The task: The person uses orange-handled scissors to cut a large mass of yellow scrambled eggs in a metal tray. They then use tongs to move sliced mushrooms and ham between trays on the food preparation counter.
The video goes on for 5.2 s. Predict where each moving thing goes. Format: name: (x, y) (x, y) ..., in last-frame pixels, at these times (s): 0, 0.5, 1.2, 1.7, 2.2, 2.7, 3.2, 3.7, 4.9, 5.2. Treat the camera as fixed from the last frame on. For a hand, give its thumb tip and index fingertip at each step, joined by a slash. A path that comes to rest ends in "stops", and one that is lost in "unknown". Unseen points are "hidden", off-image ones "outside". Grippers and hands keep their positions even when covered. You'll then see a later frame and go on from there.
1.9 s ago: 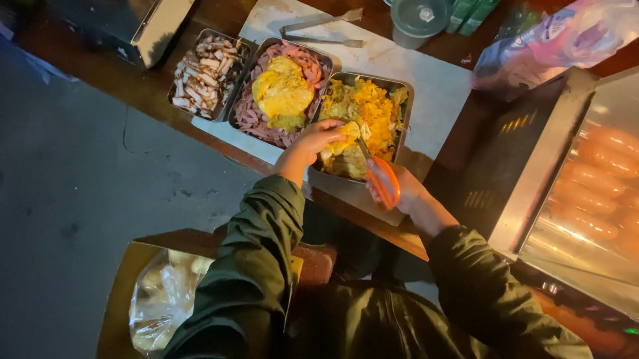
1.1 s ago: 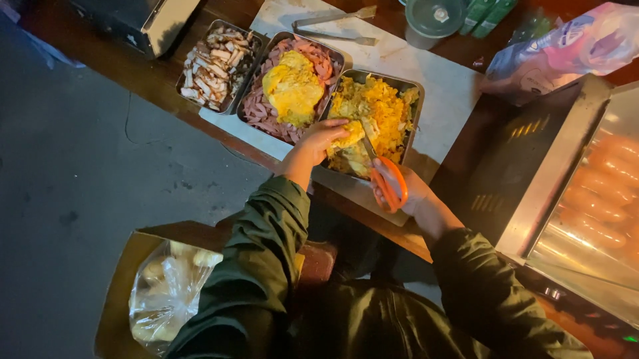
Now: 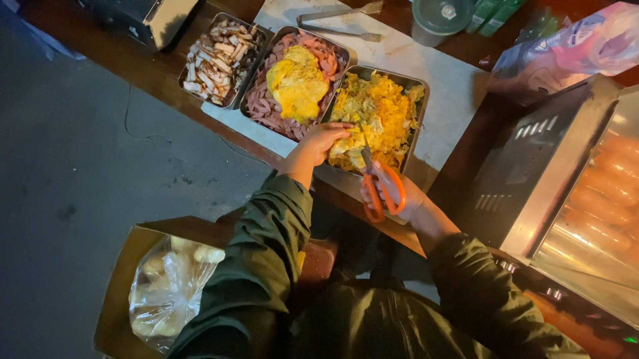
orange-handled scissors: (375, 179) (377, 185) (389, 163) (376, 167) (393, 173) (404, 172) (418, 190) (427, 181) (418, 185) (411, 171)
yellow omelette piece: (347, 143) (345, 123) (356, 125) (353, 131) (352, 135) (368, 126) hidden hidden hidden hidden
left hand: (351, 134)/(350, 125) (344, 115)/(340, 108) (352, 119)/(352, 109) (362, 123)/(355, 117) (349, 141)/(352, 127) (362, 129)/(363, 124) (384, 108)/(388, 101) (379, 105)/(389, 86) (375, 162)/(386, 147) (388, 158)/(397, 139)
right hand: (372, 158)/(364, 172) (375, 170)/(364, 182) (379, 149)/(376, 162) (370, 156)/(366, 173) (385, 164)/(382, 173) (403, 160)/(392, 166) (414, 186)/(411, 181) (424, 174)/(423, 172) (412, 173)/(407, 186) (409, 154)/(395, 167)

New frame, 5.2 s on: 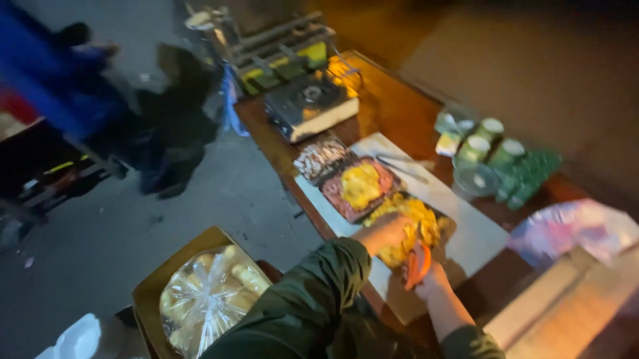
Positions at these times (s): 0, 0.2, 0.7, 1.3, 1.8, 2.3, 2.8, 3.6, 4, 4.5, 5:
orange-handled scissors: (417, 259) (418, 253) (419, 261) (442, 294) (431, 295) (417, 276) (420, 287) (406, 271) (402, 269) (406, 265) (400, 255)
round yellow omelette: (360, 185) (360, 185) (360, 185) (371, 189) (371, 196) (419, 204) (414, 222) (402, 223) (394, 228) (381, 234) (379, 235)
left hand: (400, 234)/(411, 227) (394, 230)/(411, 222) (390, 223)/(392, 213) (358, 185)/(348, 168) (362, 181)/(361, 176) (398, 203)/(399, 196) (398, 214)/(400, 206) (396, 208)/(386, 203) (395, 222)/(393, 215) (383, 222)/(381, 216) (382, 222)/(381, 218)
right hand: (417, 242)/(407, 254) (418, 238)/(410, 252) (422, 243)/(415, 257) (455, 280)/(431, 280) (432, 282)/(423, 288) (419, 258)/(409, 269) (421, 274)/(412, 279) (409, 259)/(399, 264) (405, 257)/(398, 267) (403, 251)/(402, 258) (400, 240)/(393, 254)

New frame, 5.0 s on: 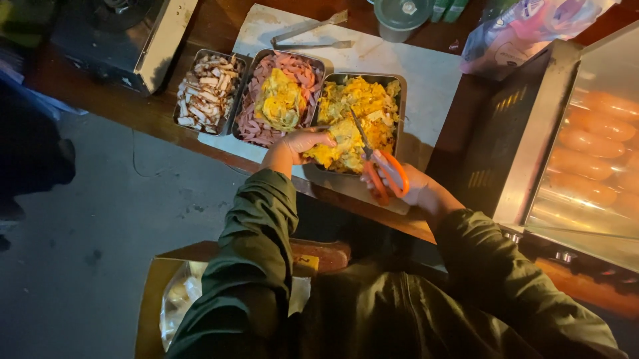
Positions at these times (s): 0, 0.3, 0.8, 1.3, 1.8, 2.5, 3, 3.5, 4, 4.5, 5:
round yellow omelette: (335, 144) (331, 135) (334, 141) (337, 139) (335, 133) (334, 130) (341, 135) (345, 139) (338, 119) (343, 132) (333, 120)
left hand: (338, 142)/(330, 131) (332, 132)/(323, 122) (338, 138)/(327, 126) (341, 137)/(324, 126) (346, 127)/(332, 118) (343, 134)/(322, 123) (347, 127)/(342, 117) (352, 133)/(335, 125) (337, 117)/(325, 110) (348, 127)/(335, 122) (338, 120)/(325, 115)
right hand: (371, 152)/(367, 164) (373, 161)/(369, 168) (372, 160)/(370, 166) (376, 144)/(373, 156) (366, 156)/(363, 169) (369, 148)/(368, 159) (370, 154)/(363, 172) (367, 154)/(369, 162) (365, 162)/(363, 177) (368, 157)/(369, 163) (366, 153)/(368, 171)

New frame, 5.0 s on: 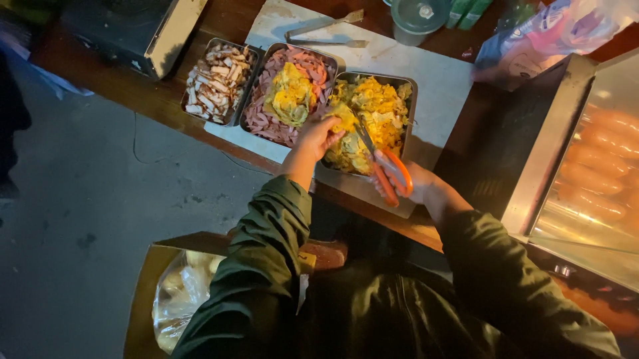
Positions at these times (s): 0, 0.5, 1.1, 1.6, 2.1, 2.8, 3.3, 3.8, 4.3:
orange-handled scissors: (382, 165) (380, 165) (377, 159) (391, 161) (385, 173) (384, 158) (386, 158) (395, 162) (383, 158)
round yellow omelette: (341, 119) (348, 131) (335, 122) (340, 124) (343, 113) (351, 126) (354, 121) (354, 114) (357, 114)
left hand: (347, 119)/(334, 113) (355, 126)/(339, 123) (337, 118)/(325, 114) (339, 118)/(330, 115) (336, 109)/(329, 107) (353, 116)/(348, 115) (352, 114)/(344, 112) (349, 109)/(344, 108) (362, 112)/(356, 113)
right hand: (374, 153)/(373, 171) (369, 156)/(370, 166) (374, 150)/(371, 154) (378, 158)/(391, 149) (373, 167)/(374, 165) (374, 146)/(375, 148) (380, 143)/(379, 159) (386, 149)/(383, 162) (375, 147)/(375, 153)

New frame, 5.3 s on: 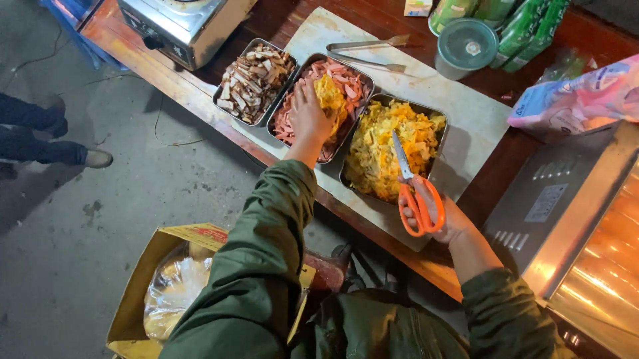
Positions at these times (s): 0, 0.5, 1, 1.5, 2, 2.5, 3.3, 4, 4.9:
orange-handled scissors: (413, 189) (416, 194) (431, 199) (425, 213) (395, 232) (311, 254) (370, 228) (438, 212) (412, 185)
greenish-yellow folded omelette: (327, 99) (334, 110) (399, 140) (391, 148) (391, 148) (391, 148) (391, 148) (403, 135) (386, 145)
left hand: (336, 112)/(309, 80) (332, 109)/(323, 87) (396, 156)/(393, 129) (353, 149)/(342, 126) (273, 170)/(243, 151) (202, 217)/(189, 199) (266, 200)/(259, 178) (392, 158)/(395, 122) (376, 152)/(390, 136)
right hand: (414, 175)/(401, 181) (418, 178)/(402, 183) (436, 183)/(420, 186) (431, 206)/(411, 204) (400, 226)/(383, 221) (308, 249)/(302, 243) (373, 218)/(360, 211) (437, 203)/(421, 210) (413, 166)/(406, 179)

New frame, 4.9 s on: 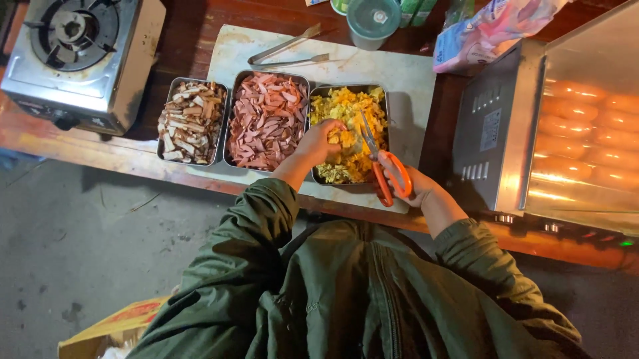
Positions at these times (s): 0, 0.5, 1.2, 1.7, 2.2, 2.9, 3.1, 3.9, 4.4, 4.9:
orange-handled scissors: (382, 165) (372, 180) (371, 173) (376, 174) (373, 174) (371, 164) (376, 172) (369, 175) (372, 183) (365, 171)
greenish-yellow folded omelette: (344, 138) (335, 129) (336, 136) (332, 132) (342, 137) (337, 135) (332, 136) (341, 145) (333, 137) (335, 143)
left hand: (339, 147)/(345, 128) (325, 134)/(327, 115) (330, 148)/(340, 130) (326, 141)/(326, 118) (344, 153)/(342, 131) (335, 148)/(331, 123) (335, 136)/(326, 122) (332, 136)/(321, 130) (330, 122)/(325, 120) (333, 132)/(324, 127)
right hand: (377, 149)/(374, 161) (367, 165)/(361, 172) (366, 159)/(365, 171) (373, 164)/(369, 173) (364, 158)/(360, 178) (361, 157)/(364, 155) (373, 161)/(362, 172) (359, 166)/(361, 167) (365, 177)/(362, 186) (356, 158)/(356, 164)

